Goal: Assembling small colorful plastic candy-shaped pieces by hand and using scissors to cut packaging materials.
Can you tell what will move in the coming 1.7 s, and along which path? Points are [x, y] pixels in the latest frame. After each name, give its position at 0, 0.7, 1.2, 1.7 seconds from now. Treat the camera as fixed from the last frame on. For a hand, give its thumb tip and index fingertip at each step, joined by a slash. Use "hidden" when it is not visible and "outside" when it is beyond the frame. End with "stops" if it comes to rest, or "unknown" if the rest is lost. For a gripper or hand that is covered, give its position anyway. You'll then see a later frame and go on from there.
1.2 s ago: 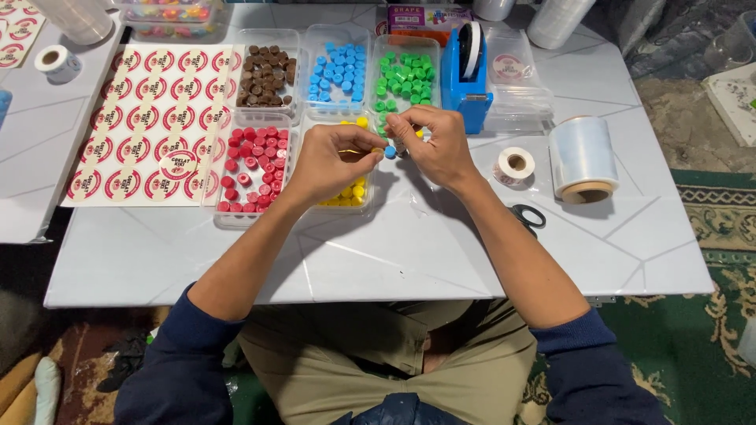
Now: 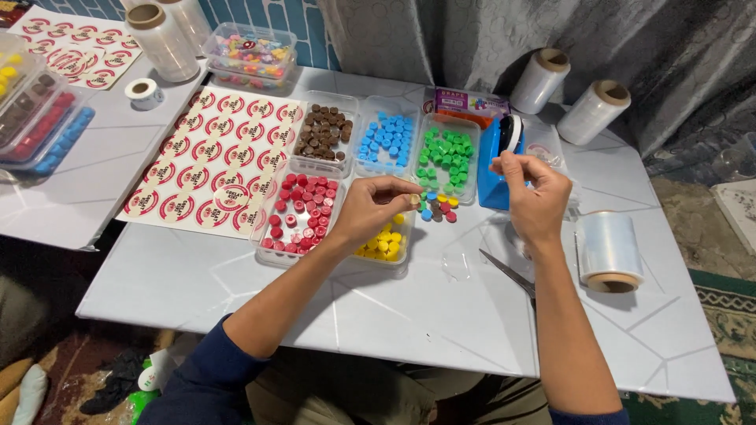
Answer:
strip of clear tape: hidden [542, 166] [520, 161] [536, 159]
right hand: [504, 151]/[494, 162] [558, 154]/[557, 158] [508, 167]/[515, 156] [519, 166]/[527, 147]

